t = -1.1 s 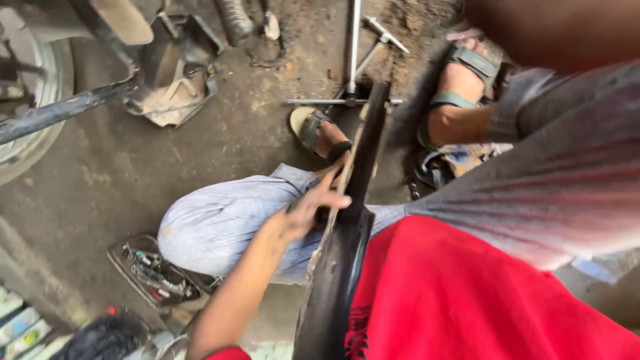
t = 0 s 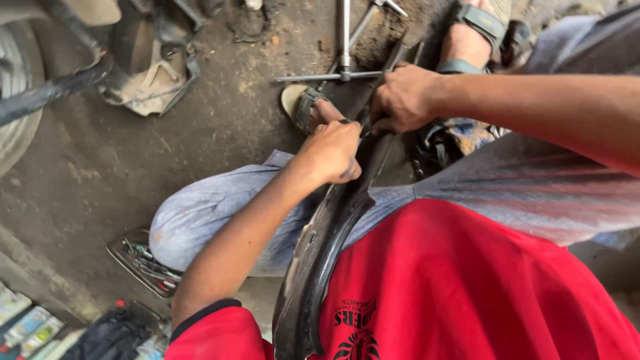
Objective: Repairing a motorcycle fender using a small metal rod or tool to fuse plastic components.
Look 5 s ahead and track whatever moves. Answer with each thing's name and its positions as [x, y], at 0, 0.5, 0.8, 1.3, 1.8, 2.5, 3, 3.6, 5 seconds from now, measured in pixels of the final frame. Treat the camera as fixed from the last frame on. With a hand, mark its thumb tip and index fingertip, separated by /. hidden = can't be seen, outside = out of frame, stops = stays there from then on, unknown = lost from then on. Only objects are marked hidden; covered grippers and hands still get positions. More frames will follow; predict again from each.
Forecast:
long black plastic fender: [338, 208] [332, 202] [332, 201] [331, 199] [329, 195] [329, 197] [327, 191] [329, 190] [325, 198]
left hand: [348, 165]/[347, 144] [354, 155]/[349, 137] [355, 145]/[345, 137] [352, 142]/[345, 139] [350, 139]/[341, 141] [348, 149]/[338, 136] [352, 142]/[338, 136] [342, 142]/[337, 137] [337, 142]/[336, 136]
right hand: [379, 131]/[378, 123] [374, 129]/[378, 118] [375, 133]/[375, 122] [373, 135]/[379, 125] [369, 132]/[381, 117] [368, 131]/[373, 114] [367, 131]/[367, 119] [363, 135]/[362, 130] [362, 133]/[367, 121]

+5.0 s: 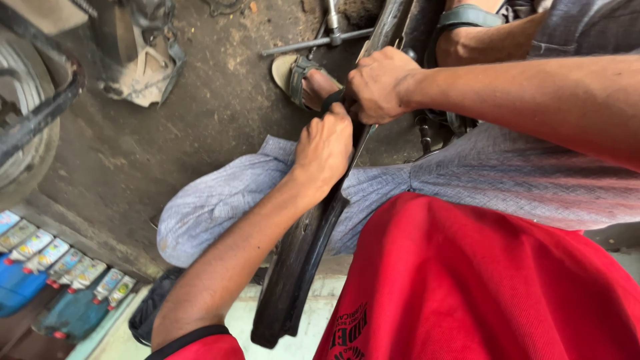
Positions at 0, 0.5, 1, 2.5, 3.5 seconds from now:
long black plastic fender: [328, 188] [329, 189] [342, 193] [332, 202] [271, 226]
small metal screwdriver: hidden hidden [304, 105] hidden outside
left hand: [336, 126]/[333, 120] [331, 124]/[330, 120] [344, 150]/[349, 107] [323, 142]/[324, 132] [184, 348]/[179, 322]
right hand: [363, 113]/[369, 97] [362, 112]/[366, 99] [379, 101]/[362, 95] outside [350, 75]/[346, 70]

